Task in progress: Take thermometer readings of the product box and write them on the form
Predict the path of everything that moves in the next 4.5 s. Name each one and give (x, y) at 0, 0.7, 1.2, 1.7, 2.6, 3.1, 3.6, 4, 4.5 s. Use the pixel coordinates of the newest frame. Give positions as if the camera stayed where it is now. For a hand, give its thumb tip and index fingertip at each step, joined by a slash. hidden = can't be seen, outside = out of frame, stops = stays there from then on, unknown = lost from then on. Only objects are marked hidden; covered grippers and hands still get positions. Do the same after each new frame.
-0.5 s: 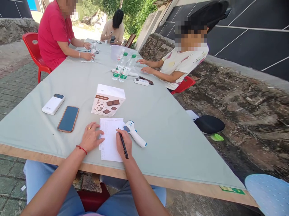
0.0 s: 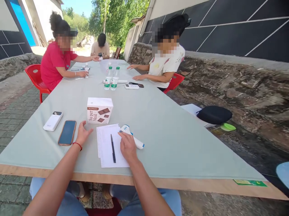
white and brown Super Meal box: (99, 111) (95, 107) (97, 120) (98, 119) (95, 113) (94, 110) (96, 110) (106, 110) (106, 110)
white and blue infrared thermometer: (133, 137) (124, 130) (110, 139) (104, 140) (110, 136) (130, 133) (130, 128) (130, 135) (130, 135)
black pen: (113, 148) (113, 148) (113, 148) (113, 148) (113, 148) (113, 148) (113, 148) (113, 148) (119, 144)
left hand: (93, 129)/(87, 122) (92, 115)/(86, 110) (92, 125)/(89, 119) (93, 125)/(92, 121) unknown
right hand: (124, 139)/(118, 133) (124, 136)/(128, 128) (106, 138)/(105, 143) (100, 138)/(99, 143) (105, 137)/(105, 143) (123, 135)/(118, 141) (127, 134)/(126, 128) (122, 136)/(123, 137) (119, 142)/(118, 136)

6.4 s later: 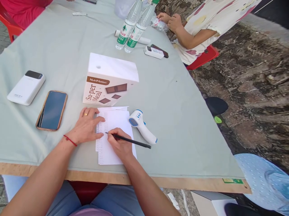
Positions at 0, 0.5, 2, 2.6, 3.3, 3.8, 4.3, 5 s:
white and brown Super Meal box: (111, 81) (111, 81) (111, 81) (111, 81) (111, 81) (111, 81) (105, 81) (109, 99)
white and blue infrared thermometer: (143, 127) (143, 127) (143, 127) (143, 127) (143, 127) (143, 127) (139, 122) (147, 141)
black pen: (128, 140) (130, 140) (131, 140) (130, 140) (131, 140) (123, 140) (119, 149) (119, 149)
left hand: (101, 133)/(104, 122) (101, 133)/(104, 122) (101, 133)/(104, 122) (101, 133)/(104, 122) (101, 133)/(104, 122) (96, 119)/(95, 118) (94, 100)/(86, 82) (94, 107)/(88, 98)
right hand: (110, 135)/(110, 137) (111, 134)/(110, 136) (112, 134)/(111, 136) (112, 135)/(111, 137) (112, 135)/(112, 137) (123, 127)/(116, 118) (135, 126)/(139, 116) (129, 136)/(118, 138)

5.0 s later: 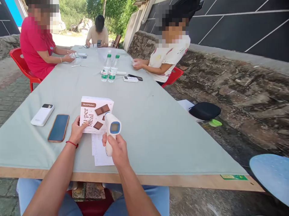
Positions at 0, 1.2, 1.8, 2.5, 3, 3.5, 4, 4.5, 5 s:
white and brown Super Meal box: (96, 115) (95, 115) (94, 115) (83, 105) (90, 102) (96, 101) stops
white and blue infrared thermometer: (112, 132) (102, 124) (109, 130) (127, 133) (131, 137) stops
black pen: (106, 146) (106, 146) (106, 146) (106, 146) (108, 133) (110, 132) (106, 131) stops
left hand: (89, 122)/(87, 117) (92, 122)/(89, 116) (91, 122)/(89, 116) (80, 114)/(82, 111) unknown
right hand: (109, 135)/(106, 139) (99, 124)/(99, 128) (101, 136)/(100, 134) (127, 137)/(129, 130) (109, 132)/(104, 127) (111, 129)/(107, 127) (104, 135)/(104, 136) stops

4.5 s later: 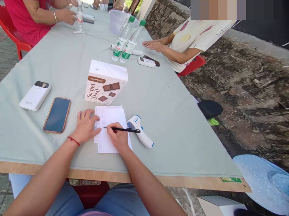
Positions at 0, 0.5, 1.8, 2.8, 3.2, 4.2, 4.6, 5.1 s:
black pen: (122, 129) (123, 129) (123, 129) (124, 129) (123, 129) (129, 131) (129, 132) (110, 132)
left hand: (99, 129)/(98, 122) (99, 129)/(98, 122) (99, 129)/(98, 122) (99, 129)/(98, 122) (99, 129)/(99, 122) (98, 129)/(99, 122) (99, 129)/(98, 121) (95, 118)/(92, 109)
right hand: (108, 128)/(108, 129) (109, 128)/(108, 129) (109, 127)/(109, 129) (110, 128)/(110, 129) (110, 128)/(110, 129) (114, 125)/(114, 127) (112, 127)/(111, 126) (119, 124)/(110, 115)

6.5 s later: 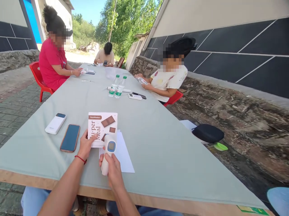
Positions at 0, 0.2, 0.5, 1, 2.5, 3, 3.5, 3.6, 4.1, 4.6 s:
white and brown Super Meal box: (102, 130) (101, 129) (103, 130) (105, 129) (95, 120) (102, 116) (108, 113) stops
white and blue infrared thermometer: (108, 153) (107, 151) (107, 152) (108, 153) (133, 142) (138, 146) stops
black pen: (106, 148) (106, 148) (106, 148) (106, 148) (106, 148) (107, 148) (124, 147) (128, 147) (124, 151) (123, 151)
left hand: (97, 133)/(94, 129) (97, 134)/(93, 129) (97, 134)/(94, 128) (98, 134)/(95, 128) (91, 128)/(82, 121) unknown
right hand: (104, 152)/(102, 157) (103, 151)/(100, 157) (101, 151)/(101, 154) (102, 152)/(101, 155) (133, 146)/(133, 141) (105, 146)/(106, 143) unknown

